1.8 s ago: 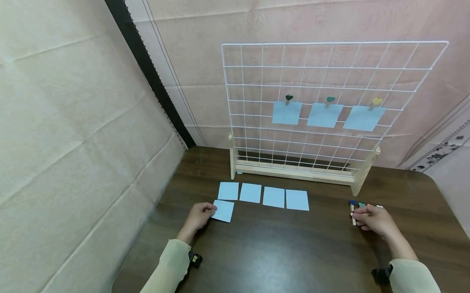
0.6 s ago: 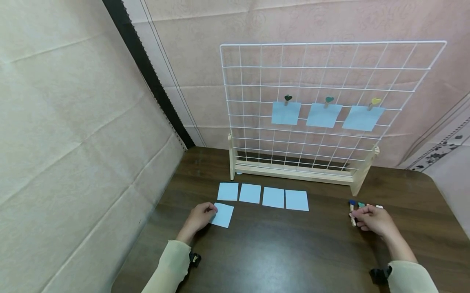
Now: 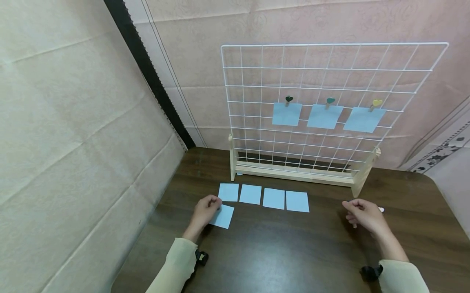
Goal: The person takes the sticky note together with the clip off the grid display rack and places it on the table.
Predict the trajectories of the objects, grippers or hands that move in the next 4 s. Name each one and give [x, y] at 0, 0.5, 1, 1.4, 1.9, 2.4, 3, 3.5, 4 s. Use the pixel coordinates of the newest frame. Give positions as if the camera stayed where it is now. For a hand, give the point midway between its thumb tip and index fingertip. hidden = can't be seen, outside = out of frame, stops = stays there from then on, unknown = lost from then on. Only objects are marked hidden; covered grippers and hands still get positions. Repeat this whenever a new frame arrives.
left hand: [220, 201] [225, 194] [230, 187] [236, 180] [243, 169] [255, 156] [261, 145] [264, 133] [267, 122]
right hand: [343, 206] [330, 195] [321, 180] [314, 169] [307, 152] [301, 135] [298, 119] [296, 107] [293, 98]

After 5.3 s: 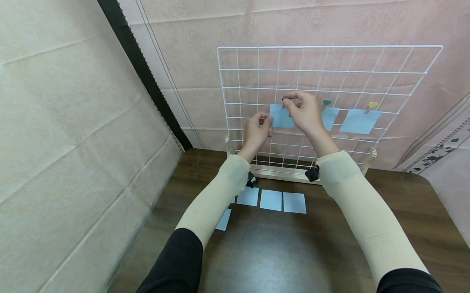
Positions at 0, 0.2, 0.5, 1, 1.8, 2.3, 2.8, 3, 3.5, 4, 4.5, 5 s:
light blue sticky note: [282, 116] [282, 116] [281, 116] [279, 118] [271, 124] [270, 130] [267, 138] [265, 143] [258, 150] [256, 157] [253, 165] [250, 173]
dark green heart wooden clip: [284, 103] [284, 102] [284, 102] [284, 103] [301, 109] [309, 121] [319, 132] [324, 141] [330, 152] [340, 161] [349, 174] [354, 184]
left hand: [270, 117] [270, 117] [270, 118] [266, 119] [259, 126] [256, 130] [254, 138] [252, 143] [246, 150] [244, 157] [241, 166] [239, 173]
right hand: [282, 98] [283, 98] [282, 98] [283, 97] [299, 105] [309, 113] [319, 125] [323, 135] [330, 145] [340, 155] [349, 167] [354, 179]

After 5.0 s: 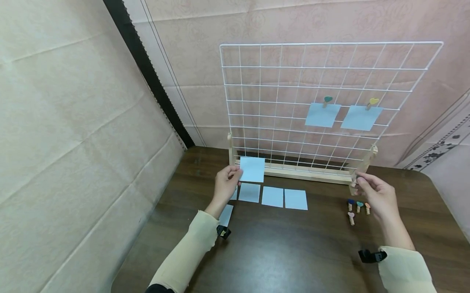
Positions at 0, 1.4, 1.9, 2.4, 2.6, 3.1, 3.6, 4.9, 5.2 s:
light blue sticky note: [252, 169] [249, 193] [249, 200] [249, 205] [248, 206] [248, 211] [248, 214] stops
dark green heart wooden clip: [355, 181] [362, 211] [363, 216] [361, 219] stops
left hand: [241, 170] [238, 193] [238, 198] [238, 203] [238, 203] [238, 206] [239, 212] [252, 200] [258, 196]
right hand: [355, 176] [358, 207] [363, 212] [361, 215] [360, 215] [360, 216] [360, 217] [349, 193] [346, 186]

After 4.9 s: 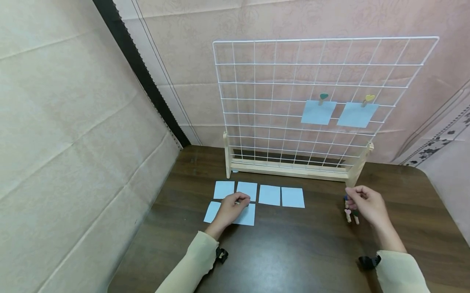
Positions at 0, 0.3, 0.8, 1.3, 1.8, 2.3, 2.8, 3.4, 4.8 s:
left hand: [248, 199] [255, 195] [257, 182] [260, 174] [262, 167] [270, 159] [279, 148] [290, 135] [304, 115]
right hand: [345, 191] [343, 184] [338, 173] [330, 156] [331, 136] [332, 127] [334, 117] [331, 103] [321, 93]

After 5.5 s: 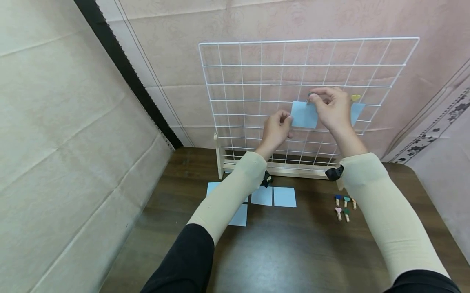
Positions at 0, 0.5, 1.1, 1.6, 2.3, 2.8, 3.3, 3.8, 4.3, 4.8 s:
light blue sticky note: [304, 115] [301, 118] [292, 123] [287, 129] [283, 137] [282, 143] [278, 152] [272, 161] [269, 170] [264, 175]
teal heart wooden clip: [310, 100] [313, 97] [319, 102] [326, 110] [333, 128] [337, 136] [338, 146] [340, 154] [349, 163] [353, 173]
left hand: [290, 117] [286, 120] [277, 126] [272, 131] [269, 140] [267, 145] [265, 154] [259, 163] [257, 173] [253, 178]
right hand: [309, 93] [312, 92] [318, 99] [324, 107] [333, 122] [334, 131] [337, 141] [340, 151] [349, 159] [353, 169]

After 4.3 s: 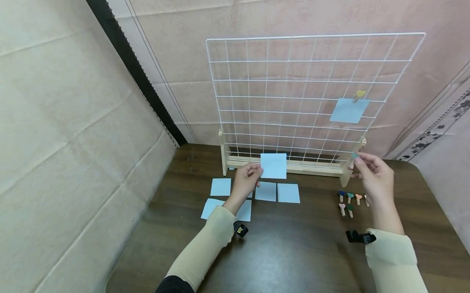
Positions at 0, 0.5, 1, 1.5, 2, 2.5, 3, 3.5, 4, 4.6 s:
light blue sticky note: [273, 166] [269, 171] [268, 176] [267, 185] [266, 190] [266, 196] [265, 202] [265, 207] [266, 211] [266, 212]
teal heart wooden clip: [353, 160] [357, 169] [359, 180] [361, 190] [362, 196] [360, 201] [359, 205] [360, 209] stops
left hand: [261, 168] [257, 174] [256, 179] [256, 187] [255, 192] [255, 198] [254, 202] [254, 203] [256, 209] [256, 214]
right hand: [353, 156] [357, 166] [359, 176] [359, 186] [361, 193] [358, 198] [357, 201] [358, 206] stops

